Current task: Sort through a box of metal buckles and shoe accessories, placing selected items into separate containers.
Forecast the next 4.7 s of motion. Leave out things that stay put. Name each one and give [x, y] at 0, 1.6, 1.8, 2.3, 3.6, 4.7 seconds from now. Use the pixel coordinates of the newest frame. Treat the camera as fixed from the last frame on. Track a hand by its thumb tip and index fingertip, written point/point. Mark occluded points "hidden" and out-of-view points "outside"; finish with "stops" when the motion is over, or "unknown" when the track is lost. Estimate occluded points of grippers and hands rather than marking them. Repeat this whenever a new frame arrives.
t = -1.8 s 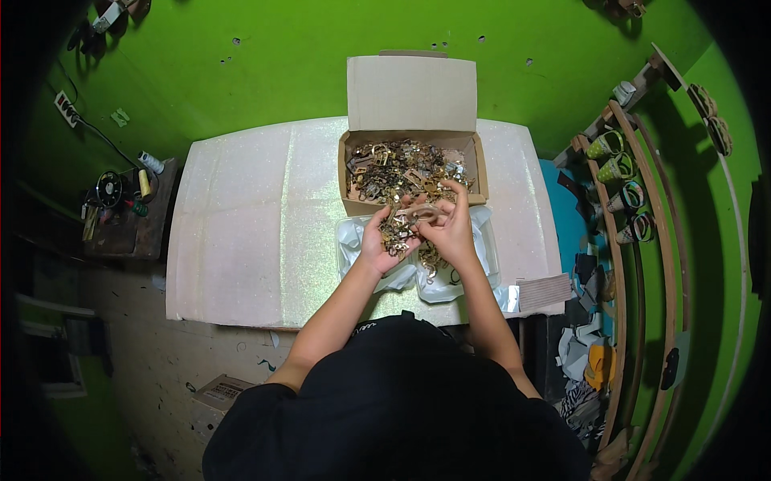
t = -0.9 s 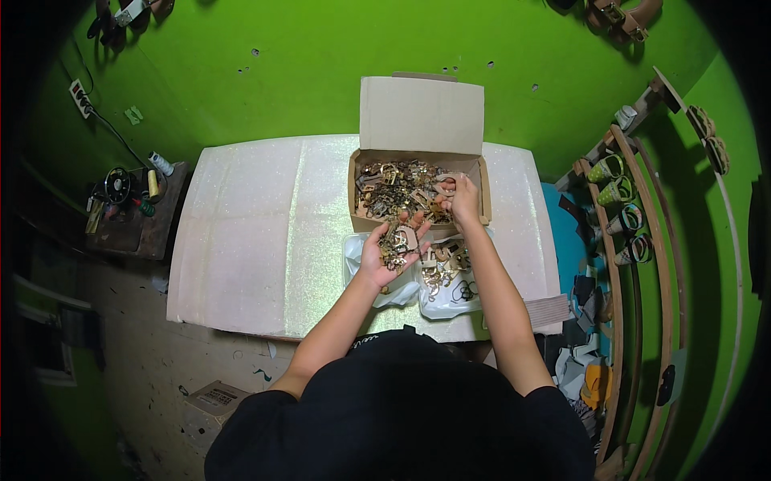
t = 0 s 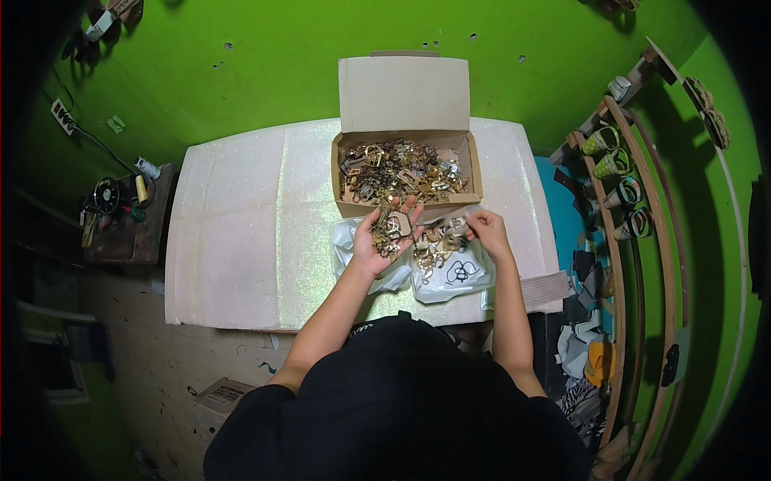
handful of metal buckles: [389, 231] [387, 225] [384, 222] [377, 225] hidden [379, 201]
beige oval buckle: [463, 216] [449, 228] stops
thin black ring buckle: hidden [409, 186] [417, 158] [422, 153] [467, 269] hidden
beige square buckle with gold clasp: [399, 224] [395, 216] [390, 213] [383, 216] hidden hidden
left hand: [381, 207]/[396, 199] [376, 202]/[391, 194] [373, 198]/[387, 188] [365, 203]/[379, 193] unknown
right hand: [466, 215]/[464, 219] [411, 174]/[412, 174] [419, 145]/[419, 148] [421, 149]/[423, 144] [474, 265]/[472, 267] [392, 195]/[394, 189]

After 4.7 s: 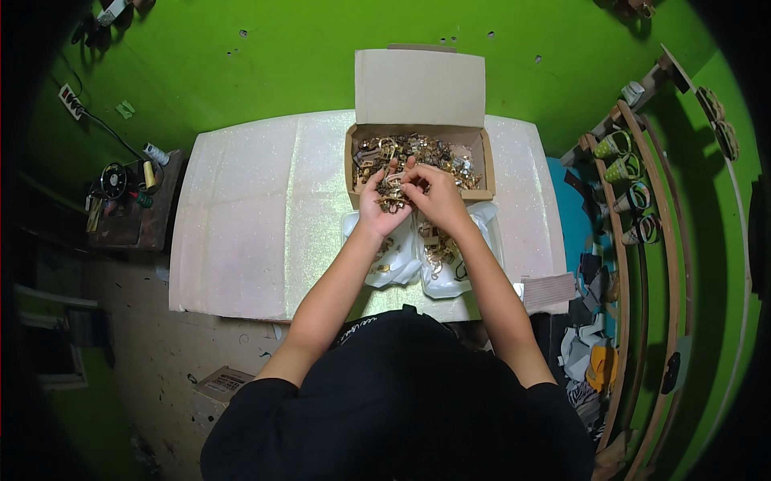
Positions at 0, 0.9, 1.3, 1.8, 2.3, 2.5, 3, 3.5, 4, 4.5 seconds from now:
handful of metal buckles: [392, 192] [384, 186] [371, 190] [384, 206] [393, 219] [392, 219] [392, 220] [353, 216] stops
thin black ring buckle: hidden [431, 132] [457, 150] [462, 176] [483, 222] [485, 225] [481, 262] hidden hidden hidden
beige square buckle with gold clasp: hidden [388, 181] [376, 186] [389, 202] [399, 215] [399, 215] [398, 217] [357, 213] stops
left hand: [383, 170]/[395, 160] [372, 169]/[381, 161] [361, 173]/[368, 164] [375, 188]/[385, 180] [387, 200]/[396, 192] unknown
right hand: [406, 187]/[408, 181] [437, 123]/[435, 124] [453, 141]/[456, 141] [468, 163]/[464, 165] [492, 209]/[488, 213] [496, 211]/[491, 215] [482, 253]/[481, 254] [407, 242]/[406, 239] [397, 246]/[399, 248] [395, 246]/[397, 248]

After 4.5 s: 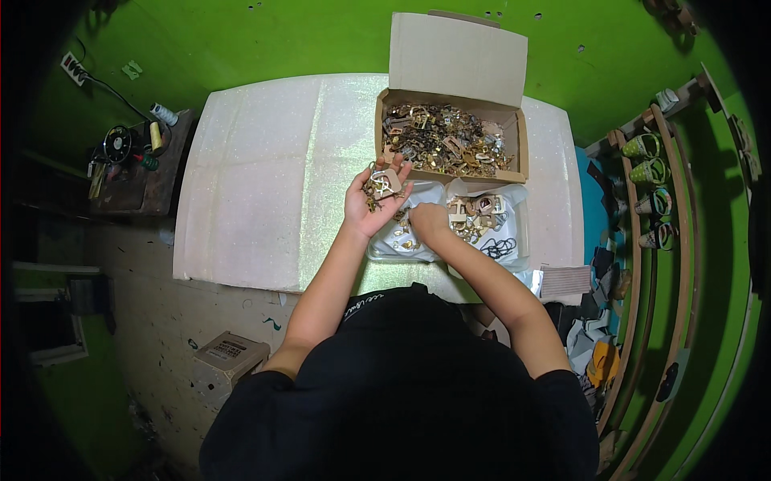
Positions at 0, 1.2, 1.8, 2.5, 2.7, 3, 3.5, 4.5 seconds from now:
handful of metal buckles: [381, 186] [417, 191] [424, 194] [442, 151] [443, 147] [440, 145] [439, 155] [443, 160]
beige square buckle with gold clasp: [385, 183] [423, 187] [431, 190] [449, 148] [450, 144] [447, 142] [450, 151] [450, 155]
left hand: [371, 169]/[381, 159] [409, 170]/[421, 163] [417, 173]/[429, 165] [436, 130]/[449, 124] [437, 126]/[450, 120] [432, 126]/[446, 117] [432, 132]/[444, 125] [436, 138]/[447, 131]
right hand: [418, 220]/[419, 223] [470, 229]/[474, 224] [479, 216]/[478, 209] [471, 159]/[472, 155] [465, 163]/[469, 153] [465, 160]/[469, 155] [470, 163]/[474, 157] [470, 152]/[469, 158]

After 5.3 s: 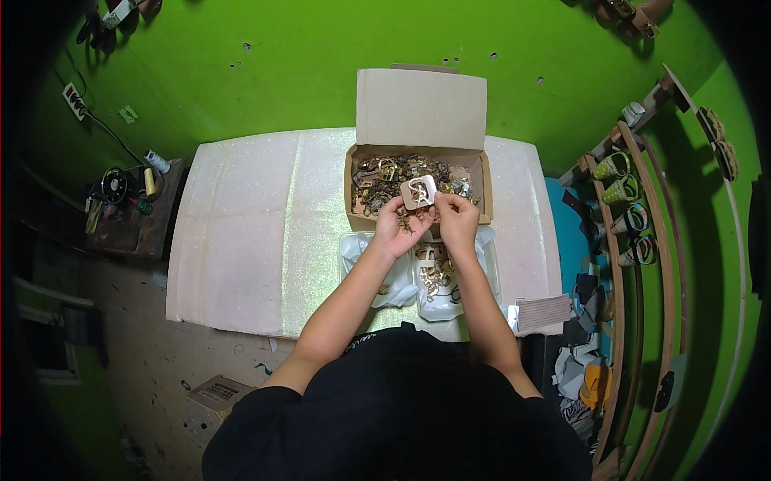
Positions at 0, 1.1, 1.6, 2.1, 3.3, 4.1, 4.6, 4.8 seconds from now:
handful of metal buckles: [410, 216] [410, 226] [410, 224] [410, 223] [393, 244] [392, 237] [387, 234] [385, 235]
beige square buckle with gold clasp: [418, 192] [415, 202] [411, 200] [413, 196] [442, 223] [429, 202] stops
left hand: [405, 196]/[422, 189] [420, 200]/[428, 202] [412, 197]/[421, 197] [410, 198]/[420, 196] [395, 221]/[402, 219] [393, 214]/[402, 211] [389, 213]/[396, 211] [386, 214]/[394, 211]
right hand: [436, 193]/[433, 201] [434, 193]/[431, 203] [425, 207]/[425, 215] [427, 205]/[421, 210] [446, 205]/[440, 200] [431, 192]/[425, 183] [433, 199]/[434, 179] [432, 203]/[433, 182]

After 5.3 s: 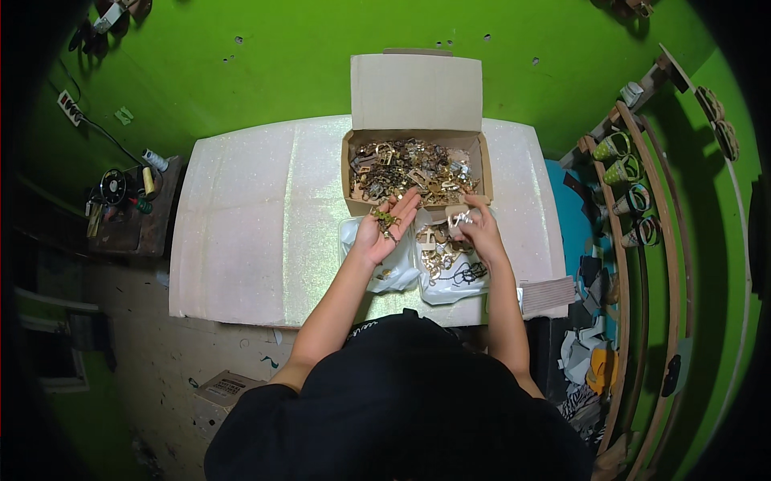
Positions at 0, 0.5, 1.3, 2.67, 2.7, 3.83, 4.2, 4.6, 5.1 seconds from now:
handful of metal buckles: [385, 221] [389, 224] [394, 228] hidden hidden [391, 233] [394, 237] stops
gold metal buckle: hidden hidden [425, 202] [437, 196] [437, 196] [470, 220] [465, 223] hidden hidden
right hand: [462, 218]/[463, 201] [450, 234]/[450, 233] [422, 206]/[425, 211] [446, 192]/[442, 184] [446, 192]/[441, 183] [470, 220]/[470, 216] [460, 224]/[466, 217] [405, 223]/[409, 227] [412, 215]/[415, 217]

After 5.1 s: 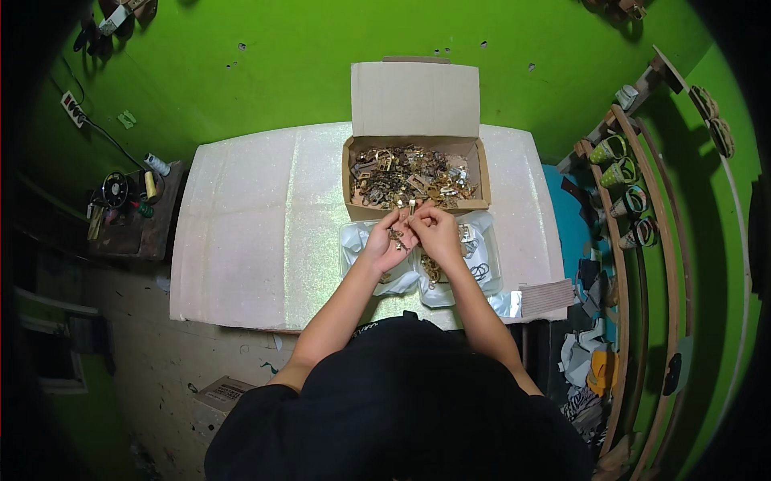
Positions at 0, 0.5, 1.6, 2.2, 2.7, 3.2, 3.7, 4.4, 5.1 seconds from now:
handful of metal buckles: [396, 240] [391, 239] [385, 240] [363, 235] [352, 235] [359, 238] [375, 241] [386, 238] [392, 233]
small shiny metal clasp: [412, 207] [427, 200] [439, 201] [454, 244] [470, 232] [475, 240] hidden hidden hidden
left hand: [397, 208]/[419, 203] [389, 208]/[409, 200] [386, 213]/[404, 204] [357, 208]/[372, 196] [345, 211]/[357, 197] [352, 212]/[364, 200] [373, 213]/[388, 204] [382, 208]/[400, 197] [386, 203]/[411, 197]
right hand: [411, 219]/[414, 222] [422, 209]/[427, 213] [445, 180]/[432, 196] [458, 248]/[452, 241] [470, 229]/[470, 226] [481, 238]/[481, 238] [471, 238]/[471, 234] [432, 232]/[431, 228] [406, 229]/[408, 226]

